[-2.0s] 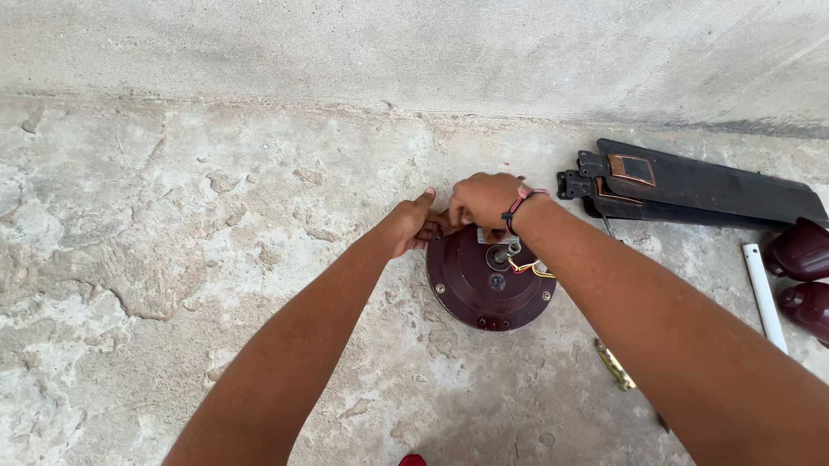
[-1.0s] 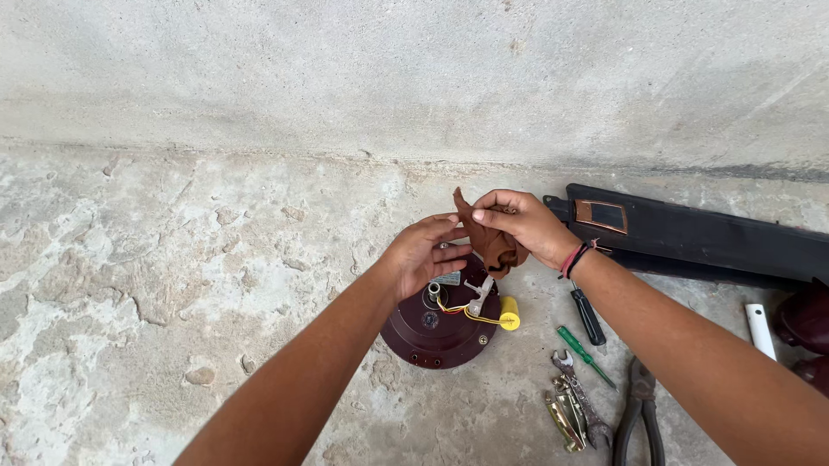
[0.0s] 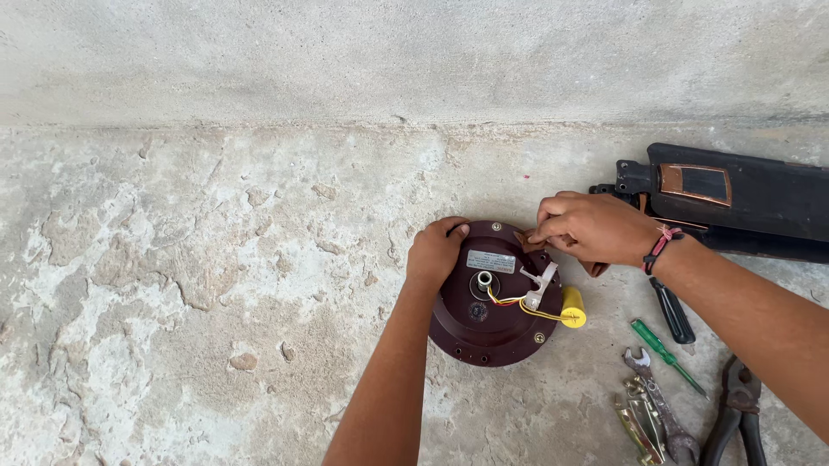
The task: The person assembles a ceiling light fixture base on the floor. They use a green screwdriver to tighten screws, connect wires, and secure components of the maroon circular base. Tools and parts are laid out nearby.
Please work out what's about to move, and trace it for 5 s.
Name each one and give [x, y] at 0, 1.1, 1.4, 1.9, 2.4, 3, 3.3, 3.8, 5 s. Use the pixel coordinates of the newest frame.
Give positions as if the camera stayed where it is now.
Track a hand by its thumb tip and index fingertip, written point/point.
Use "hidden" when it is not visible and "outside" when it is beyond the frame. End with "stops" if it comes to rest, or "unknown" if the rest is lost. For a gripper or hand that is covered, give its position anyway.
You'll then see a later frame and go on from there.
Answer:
brown cloth rag: [538, 242] [493, 232] [570, 289] [535, 257] [502, 234] [511, 270] [486, 253] [477, 247] [534, 265]
left hand: [466, 228]/[465, 224] [469, 222]/[470, 224] [471, 221]/[472, 223] [465, 216]/[462, 220] [463, 217]/[459, 224] [462, 215]/[458, 220] [469, 219]/[468, 219] [470, 223]/[466, 220] [462, 254]/[476, 249]
right hand: [551, 241]/[533, 242] [522, 242]/[481, 241] [582, 295]/[542, 283] [536, 269]/[528, 261] [509, 235]/[494, 233] [517, 266]/[505, 264] [493, 254]/[481, 254] [493, 249]/[481, 253] [555, 274]/[518, 267]

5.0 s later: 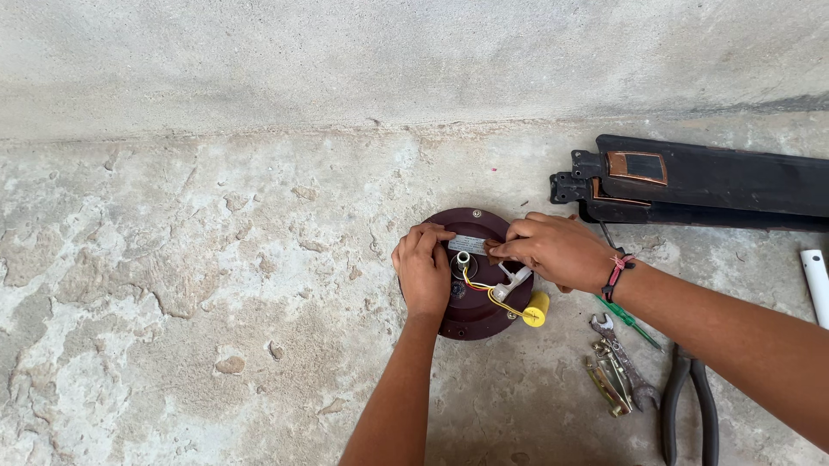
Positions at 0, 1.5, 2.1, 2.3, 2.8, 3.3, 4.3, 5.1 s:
brown cloth rag: [503, 251] [467, 240] [499, 245] [489, 239] [542, 248] [517, 238] [425, 231] [532, 223]
left hand: [437, 246]/[449, 241] [434, 242]/[432, 231] [437, 239]/[438, 234] [436, 238]/[436, 234] [442, 239]/[446, 232] [439, 241]/[435, 229] [414, 230]/[409, 232] [409, 230]/[410, 230]
right hand: [522, 258]/[488, 254] [472, 238]/[463, 244] [491, 248]/[486, 249] [472, 239]/[467, 241] [550, 248]/[540, 248] [481, 216]/[466, 213] [438, 232]/[427, 220] [521, 217]/[503, 217]

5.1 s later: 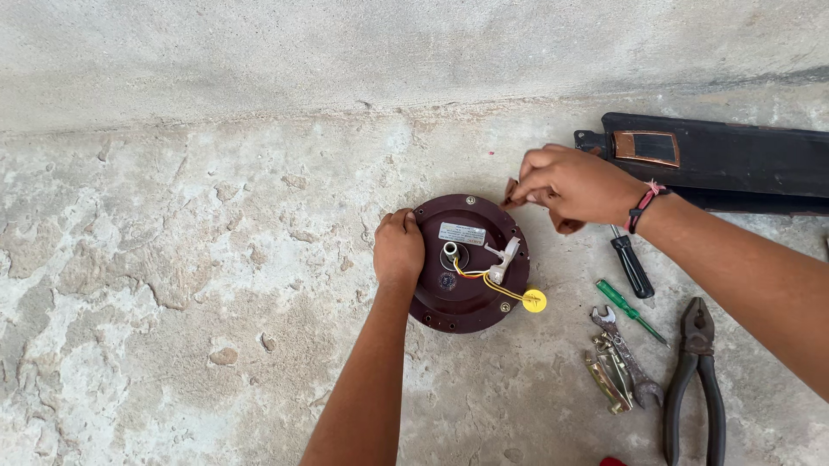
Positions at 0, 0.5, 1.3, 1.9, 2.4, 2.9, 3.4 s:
maroon round fan motor housing: [462, 263] [462, 264] [464, 262] [476, 233] [470, 264] [470, 264] [471, 252]
brown cloth rag: [539, 205] [426, 213] [582, 262] [574, 232] [541, 200] [396, 202] [433, 208]
left hand: [408, 214]/[411, 213] [407, 218]/[406, 215] [406, 224]/[400, 236] [425, 211]/[425, 218] [448, 166]/[445, 153] [389, 189]/[381, 162] [448, 237]/[420, 198]
right hand: [526, 198]/[507, 198] [443, 217]/[428, 216] [562, 251]/[534, 238] [558, 215]/[549, 221] [536, 168]/[522, 149] [448, 243]/[428, 204] [459, 221]/[458, 216]

